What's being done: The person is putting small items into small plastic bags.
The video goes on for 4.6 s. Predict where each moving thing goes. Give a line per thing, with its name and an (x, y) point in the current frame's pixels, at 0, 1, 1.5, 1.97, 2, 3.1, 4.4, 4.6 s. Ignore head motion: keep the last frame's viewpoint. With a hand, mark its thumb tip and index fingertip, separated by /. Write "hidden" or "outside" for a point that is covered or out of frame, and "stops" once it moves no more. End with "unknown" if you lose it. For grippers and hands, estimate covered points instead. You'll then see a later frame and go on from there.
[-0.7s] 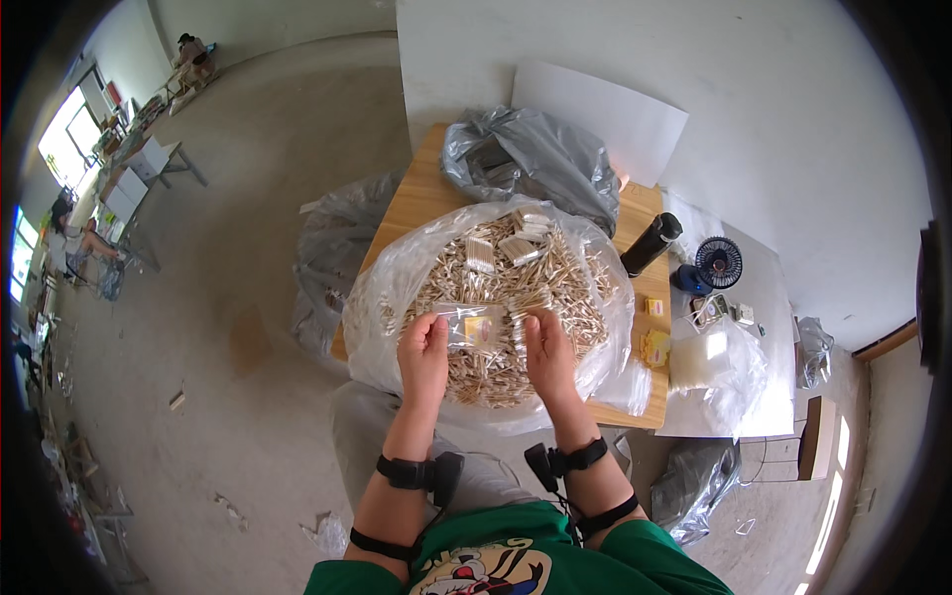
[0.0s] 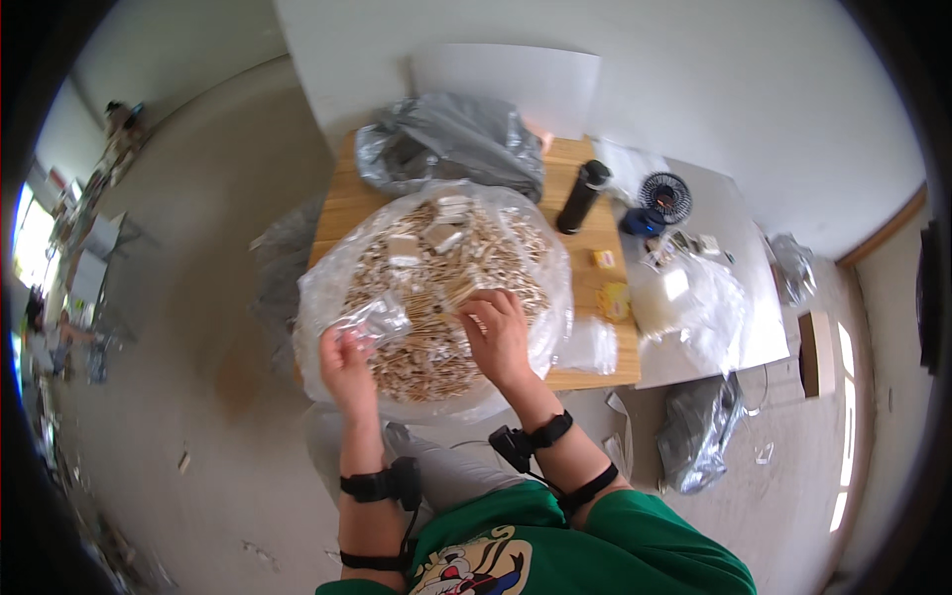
small clear plastic bag with yellow label: (373, 320) (533, 352) (576, 341) hidden hidden hidden hidden hidden
small clear packet of cotton swabs: (403, 250) (403, 250) (403, 250) (403, 248) (402, 248) (421, 226) (443, 344) (453, 343)
left hand: (348, 333)/(346, 324) (528, 345)/(523, 328) (489, 338)/(482, 323) (413, 276)/(409, 262) (411, 270)/(408, 255) (422, 233)/(408, 231) (441, 345)/(447, 355) (452, 340)/(452, 346)
right hand: (468, 316)/(469, 310) (604, 330)/(599, 327) (602, 336)/(611, 330) (552, 348)/(560, 322) (551, 348)/(559, 322) (561, 348)/(567, 320) (466, 328)/(471, 307) (461, 350)/(452, 330)

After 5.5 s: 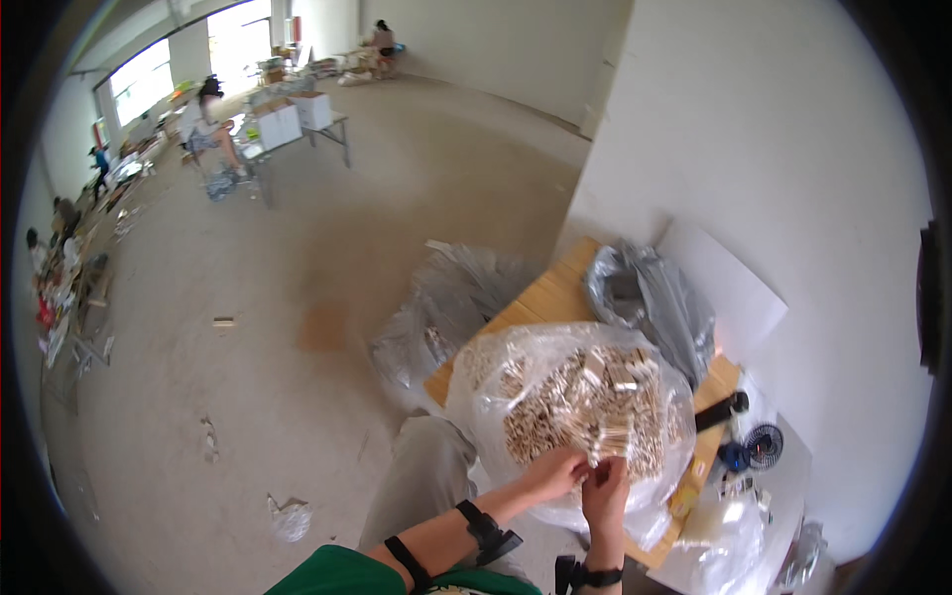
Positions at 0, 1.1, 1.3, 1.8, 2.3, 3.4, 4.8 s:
small clear packet of cotton swabs: (592, 464) (602, 442) (600, 453) (595, 455) (589, 440) (586, 417) (597, 435)
left hand: (585, 468)/(579, 466) (585, 442)/(577, 437) (588, 450)/(583, 442) (583, 434)/(576, 438) (561, 408)/(554, 417) (579, 396)/(566, 396) (579, 421)/(575, 414)
right hand: (594, 470)/(603, 465) (610, 467)/(620, 447) (600, 453)/(601, 444) (615, 441)/(604, 438) (590, 450)/(591, 446) (592, 425)/(572, 416) (592, 442)/(599, 430)

